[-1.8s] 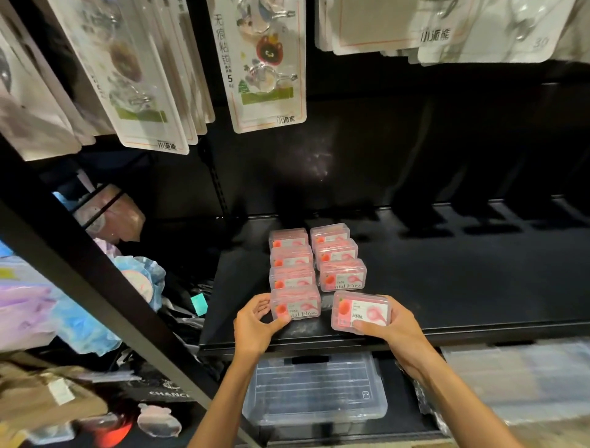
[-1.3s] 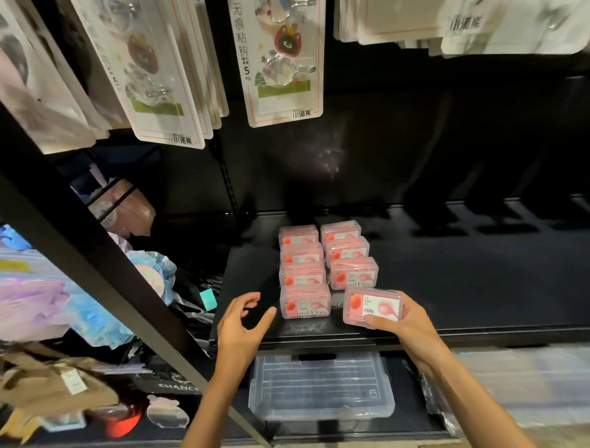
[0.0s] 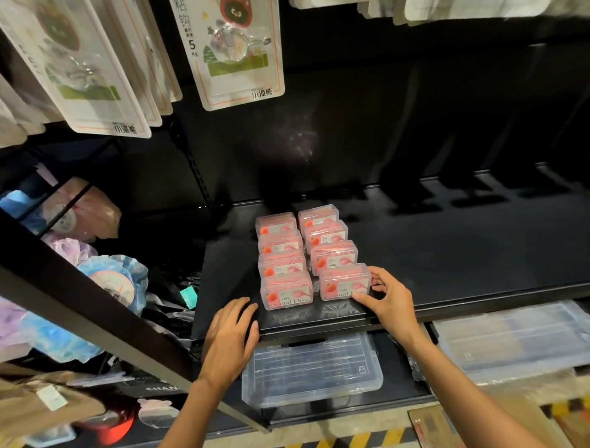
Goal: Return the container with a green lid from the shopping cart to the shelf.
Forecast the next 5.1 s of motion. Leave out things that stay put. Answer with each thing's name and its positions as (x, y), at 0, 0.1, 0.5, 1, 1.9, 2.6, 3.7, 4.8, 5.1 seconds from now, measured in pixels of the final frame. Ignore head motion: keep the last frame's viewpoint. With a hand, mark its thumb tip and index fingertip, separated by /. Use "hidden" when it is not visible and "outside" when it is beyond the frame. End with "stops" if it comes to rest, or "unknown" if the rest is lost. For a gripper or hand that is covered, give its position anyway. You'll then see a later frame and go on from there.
left hand: (255, 314)/(253, 313) (254, 314)/(253, 313) (254, 323)/(251, 311) (480, 357)/(474, 340) unknown
right hand: (353, 295)/(359, 271) (353, 295)/(359, 270) (358, 299)/(369, 273) (567, 395)/(569, 374) unknown

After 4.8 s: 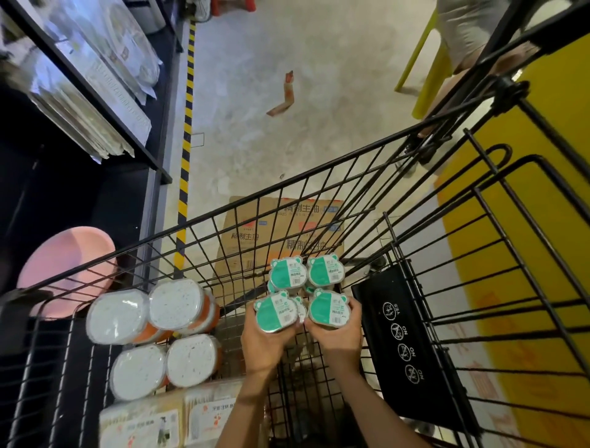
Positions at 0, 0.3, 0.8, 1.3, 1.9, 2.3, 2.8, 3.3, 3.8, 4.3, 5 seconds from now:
green-lidded toothpick container: (277, 313) (265, 316) outside hidden hidden hidden hidden hidden hidden hidden hidden
green-lidded toothpick container: (329, 309) (332, 313) outside hidden hidden hidden hidden hidden hidden hidden hidden
left hand: (303, 328)/(273, 304) (298, 334)/(259, 304) outside unknown
right hand: (301, 325)/(336, 298) (302, 333)/(337, 294) outside/(179, 447) unknown

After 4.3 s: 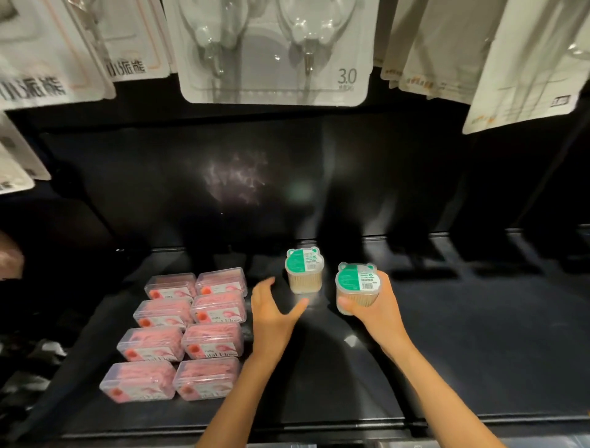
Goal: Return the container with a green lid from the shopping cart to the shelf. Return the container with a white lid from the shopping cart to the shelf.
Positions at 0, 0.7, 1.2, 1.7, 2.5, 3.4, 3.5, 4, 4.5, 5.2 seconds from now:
green-lidded toothpick container: (358, 285) (343, 278) (343, 268) stops
left hand: (305, 302)/(274, 279) (335, 377)/(343, 352) (337, 378)/(346, 354) (351, 369)/(353, 353) unknown
right hand: (339, 303)/(353, 276) (327, 300)/(347, 272) (331, 289)/(350, 270) (390, 309)/(399, 289) unknown

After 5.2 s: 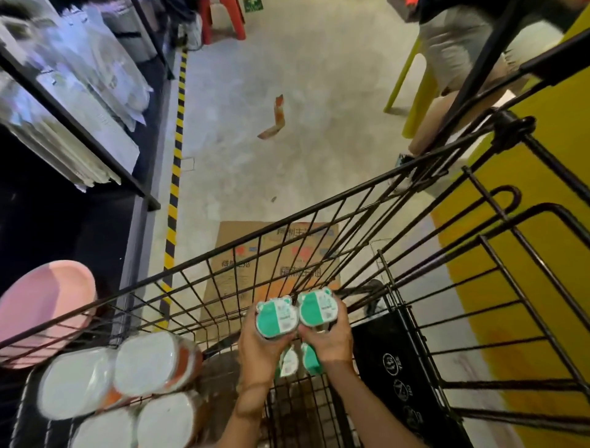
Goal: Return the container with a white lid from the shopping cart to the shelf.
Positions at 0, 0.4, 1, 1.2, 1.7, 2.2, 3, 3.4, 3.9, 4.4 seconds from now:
green-lidded toothpick container: (277, 319) (262, 331) (164, 433) outside hidden hidden hidden hidden hidden hidden
green-lidded toothpick container: (317, 309) (319, 316) (290, 375) outside hidden hidden hidden hidden hidden hidden
left hand: (298, 338)/(270, 308) (288, 349)/(254, 318) outside/(150, 403) outside unknown
right hand: (299, 337)/(325, 299) (296, 341)/(329, 311) (250, 430)/(294, 340) outside/(221, 422) unknown

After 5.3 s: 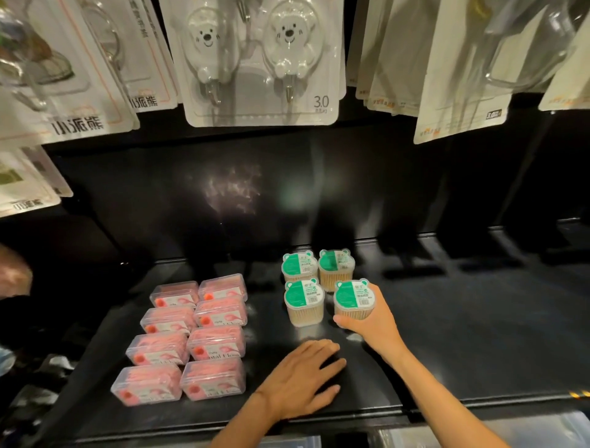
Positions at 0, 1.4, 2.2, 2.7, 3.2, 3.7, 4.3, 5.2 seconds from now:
left hand: (337, 389)/(343, 364) (333, 385)/(344, 360) outside unknown
right hand: (334, 324)/(356, 284) (341, 322)/(352, 291) outside unknown

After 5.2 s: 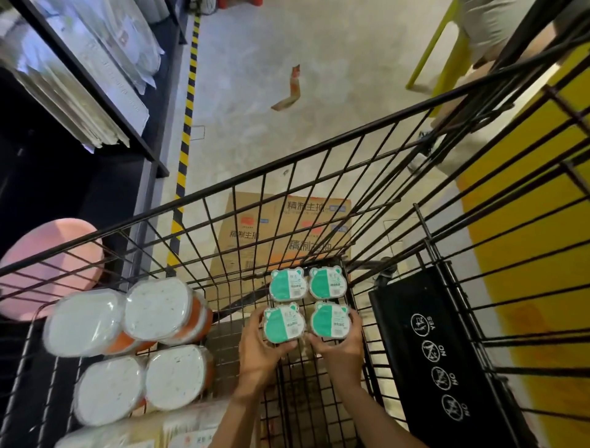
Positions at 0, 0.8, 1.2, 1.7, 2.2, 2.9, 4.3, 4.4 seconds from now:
green-lidded toothpick container: (283, 324) (266, 329) outside hidden hidden hidden hidden hidden
green-lidded toothpick container: (330, 321) (341, 323) outside hidden hidden hidden hidden hidden
left hand: (299, 345)/(271, 309) (297, 353)/(255, 311) outside unknown
right hand: (308, 341)/(340, 312) (313, 349)/(342, 306) outside/(355, 392) unknown

